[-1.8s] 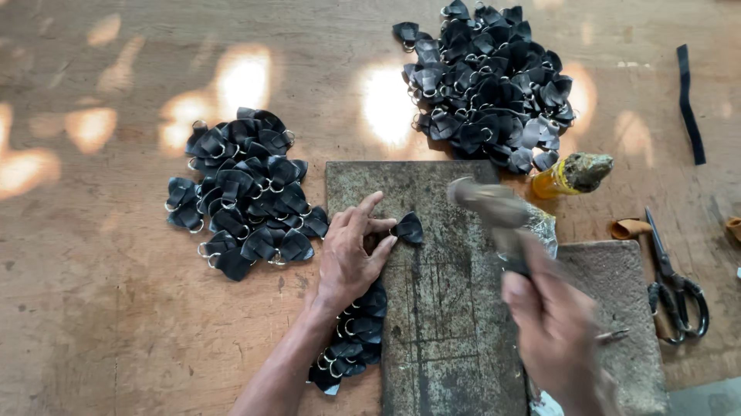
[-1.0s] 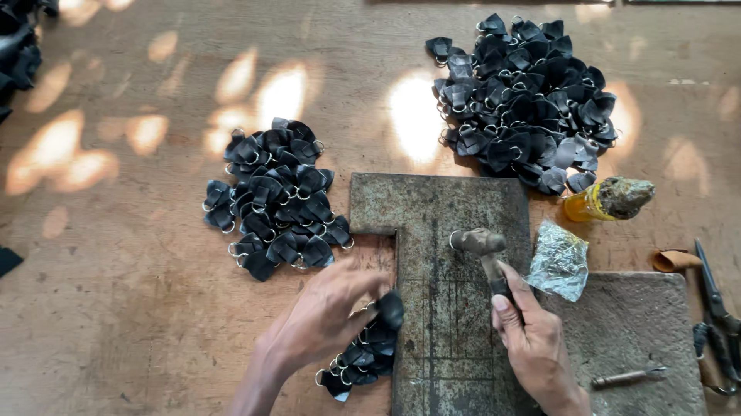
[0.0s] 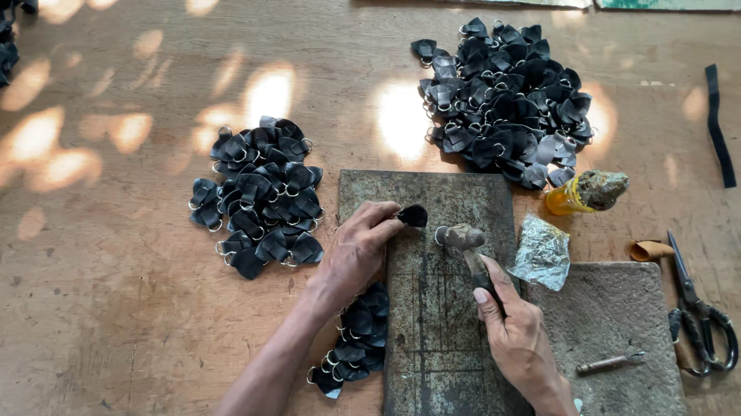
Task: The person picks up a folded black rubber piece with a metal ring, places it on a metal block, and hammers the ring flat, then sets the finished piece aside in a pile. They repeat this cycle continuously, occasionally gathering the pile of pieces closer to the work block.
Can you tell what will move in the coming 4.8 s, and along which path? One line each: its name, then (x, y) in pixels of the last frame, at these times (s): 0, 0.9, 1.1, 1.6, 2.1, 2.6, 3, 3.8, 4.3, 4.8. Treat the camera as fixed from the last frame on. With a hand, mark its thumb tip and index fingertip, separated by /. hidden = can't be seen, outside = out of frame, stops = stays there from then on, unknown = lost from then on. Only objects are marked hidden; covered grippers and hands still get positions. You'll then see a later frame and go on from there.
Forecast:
ball-peen hammer: (474, 260) (476, 260) (524, 260) (497, 240) (488, 226) (481, 238) (474, 275) (473, 272) (576, 271) (547, 238)
black rubber piece with metal ring: (411, 216) (422, 219) (417, 222) (417, 224) (417, 222) (415, 225) (399, 311) stops
left hand: (389, 235)/(403, 220) (411, 228)/(412, 212) (407, 231)/(400, 202) (406, 235)/(398, 207) (405, 236)/(395, 208) (407, 239)/(400, 214) (344, 247)/(342, 234) (391, 244)/(403, 226) (403, 235)/(397, 202) (402, 236)/(392, 199)
right hand: (478, 295)/(481, 256) (483, 295)/(483, 257) (526, 309)/(529, 265) (503, 288)/(504, 242) (492, 271)/(497, 225) (487, 277)/(490, 235) (479, 310)/(484, 269) (477, 306)/(484, 268) (565, 316)/(583, 267) (545, 296)/(552, 249)

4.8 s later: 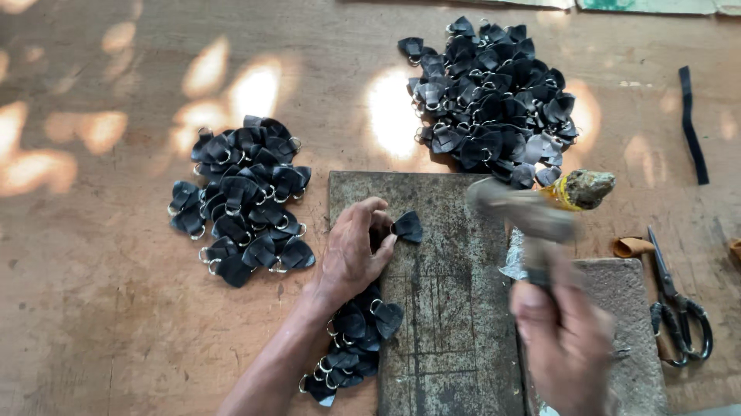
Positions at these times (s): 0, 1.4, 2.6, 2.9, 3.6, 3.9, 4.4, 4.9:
ball-peen hammer: (536, 239) (466, 268) (552, 261) (444, 244) (531, 223) (438, 240) (462, 262) (458, 264)
black rubber piece with metal ring: (405, 226) (376, 305) stops
black rubber piece with metal ring: (295, 254) (296, 251) (406, 219) (404, 219) (406, 220) (404, 220) (366, 273) (366, 273)
left hand: (391, 238)/(381, 201) (297, 276)/(297, 251) (391, 232)/(384, 186) (391, 233)/(380, 182) (391, 231)/(381, 186) (391, 232)/(380, 187) (336, 293)/(350, 272) (344, 220)/(344, 221)
right hand: (534, 297)/(541, 251) (471, 302)/(474, 264) (537, 305)/(539, 265) (465, 273)/(462, 234) (524, 271)/(527, 225) (463, 275)/(456, 238) (471, 299)/(472, 258) (464, 293)/(468, 254)

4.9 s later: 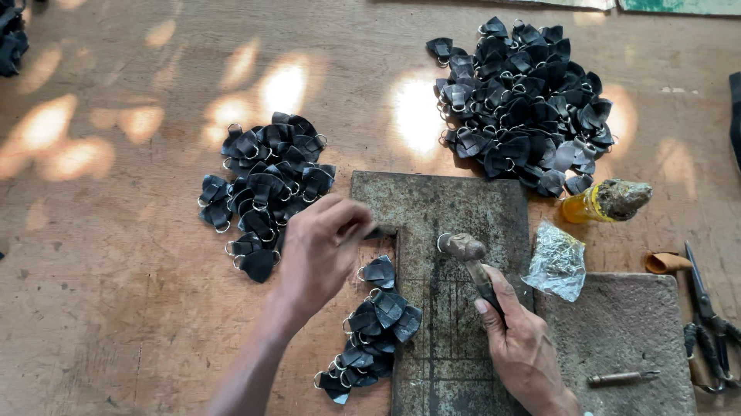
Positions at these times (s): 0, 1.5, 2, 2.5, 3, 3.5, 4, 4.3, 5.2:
ball-peen hammer: (477, 272) (555, 236) (529, 239) (490, 254) (483, 260) (482, 260) (509, 253) (487, 238) (599, 250)
black rubber piece with metal ring: (368, 230) (415, 223) (415, 221) (384, 268) (380, 300) stops
black rubber piece with metal ring: hidden (328, 215) (328, 215) (328, 215) (325, 205) (404, 203) (418, 216) stops
left hand: (364, 222)/(364, 222) (402, 233)/(392, 195) (402, 235)/(390, 194) (351, 283)/(381, 259) (326, 231)/(329, 217) (388, 233)/(398, 215) (405, 229)/(398, 201) (406, 228)/(394, 196) (408, 229)/(392, 195)
right hand: (481, 301)/(487, 261) (527, 272)/(556, 220) (505, 276)/(521, 227) (492, 288)/(498, 247) (486, 294)/(492, 255) (486, 293)/(494, 255) (512, 301)/(516, 252) (487, 279)/(489, 236) (569, 288)/(611, 234)

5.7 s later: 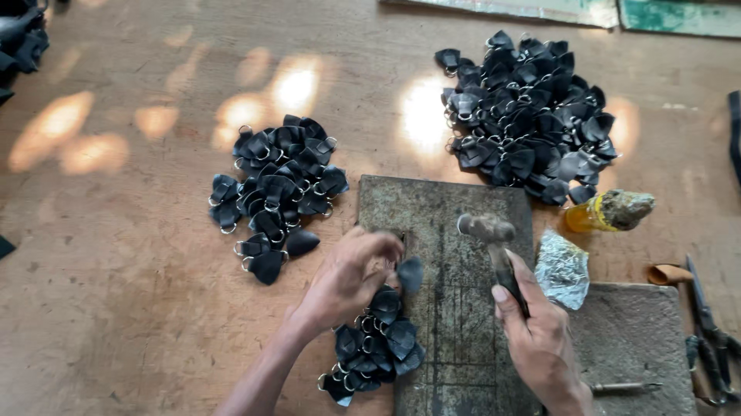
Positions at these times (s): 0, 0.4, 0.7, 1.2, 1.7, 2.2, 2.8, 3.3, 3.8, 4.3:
ball-peen hammer: (498, 254) (483, 272) (480, 273) (480, 272) (480, 273) (481, 275) (482, 274) (494, 267) (480, 242) (479, 233)
black rubber piece with metal ring: (409, 273) (389, 291) stops
pile of black rubber pieces with rings: (278, 193) (280, 185) (303, 172) stops
black rubber piece with metal ring: hidden hidden hidden hidden (344, 235) (393, 213) (417, 218) (425, 220) stops
left hand: (392, 281)/(397, 258) (312, 273)/(239, 194) (376, 262)/(326, 183) (347, 238)/(342, 226) (350, 255)/(339, 229) (401, 222)/(395, 216) (410, 232)/(409, 207) (413, 231)/(410, 191) stops
right hand: (498, 293)/(508, 250) (486, 308)/(493, 269) (484, 308)/(492, 267) (484, 308)/(492, 267) (483, 309)/(492, 268) (481, 308)/(492, 268) (485, 309)/(494, 269) (499, 309)/(499, 263) (490, 287)/(484, 242) (490, 267)/(493, 221)

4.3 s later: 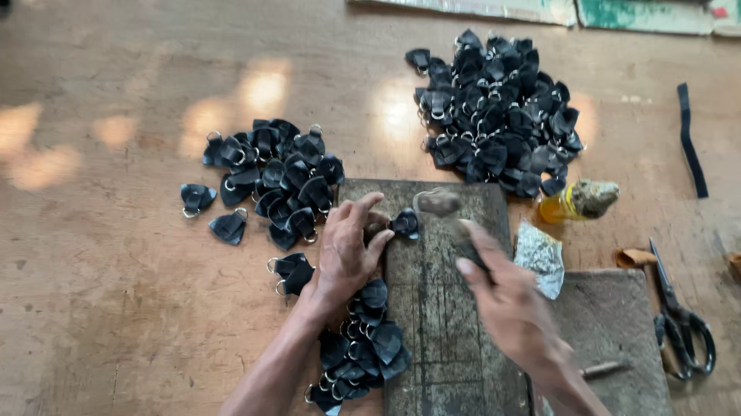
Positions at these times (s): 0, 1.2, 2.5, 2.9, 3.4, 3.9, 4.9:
ball-peen hammer: (455, 229) (470, 266) (605, 266) (514, 228) (482, 223) (455, 235) (473, 265)
black rubber piece with metal ring: (403, 224) (393, 307) (393, 307) (393, 307) (393, 307) (393, 307) hidden
black rubber piece with metal ring: hidden (287, 274) (399, 220) (401, 222) (400, 220) (398, 220) (392, 304)
left hand: (391, 230)/(382, 192) (282, 275)/(277, 265) (387, 229)/(377, 192) (387, 230)/(375, 192) (389, 231)/(374, 192) (387, 231)/(373, 192) (331, 261)/(330, 247)
right hand: (467, 261)/(467, 217) (475, 303)/(479, 262) (560, 302)/(565, 268) (516, 278)/(527, 230) (486, 269)/(496, 219) (459, 278)/(462, 235) (478, 301)/(484, 264)

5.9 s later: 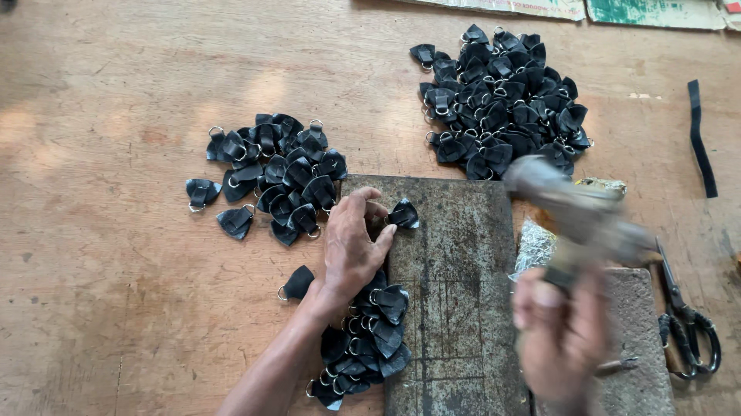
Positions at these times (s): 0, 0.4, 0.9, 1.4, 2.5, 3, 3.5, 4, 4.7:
ball-peen hammer: (573, 243) (582, 225) (513, 213) (477, 232) (472, 269) (499, 254) (454, 229) (430, 223) (484, 223)
black rubber piece with metal ring: (402, 214) (403, 217) (404, 217) (405, 228) (389, 292) stops
black rubber piece with metal ring: (296, 283) (296, 283) (296, 283) (296, 283) (395, 217) stops
left hand: (391, 228)/(378, 194) (391, 229)/(374, 191) (392, 228)/(375, 190) (395, 242)/(384, 213) (387, 214)/(382, 209) (386, 226)/(379, 199) (385, 224)/(371, 193) (387, 225)/(372, 195) (385, 225)/(367, 198)
right hand: (544, 284)/(542, 256) (572, 282)/(565, 247) (514, 274)/(530, 226) (483, 277)/(487, 237) (478, 305)/(480, 266) (506, 299)/(507, 256) (472, 274)/(474, 230) (446, 261)/(447, 219) (484, 270)/(499, 215)

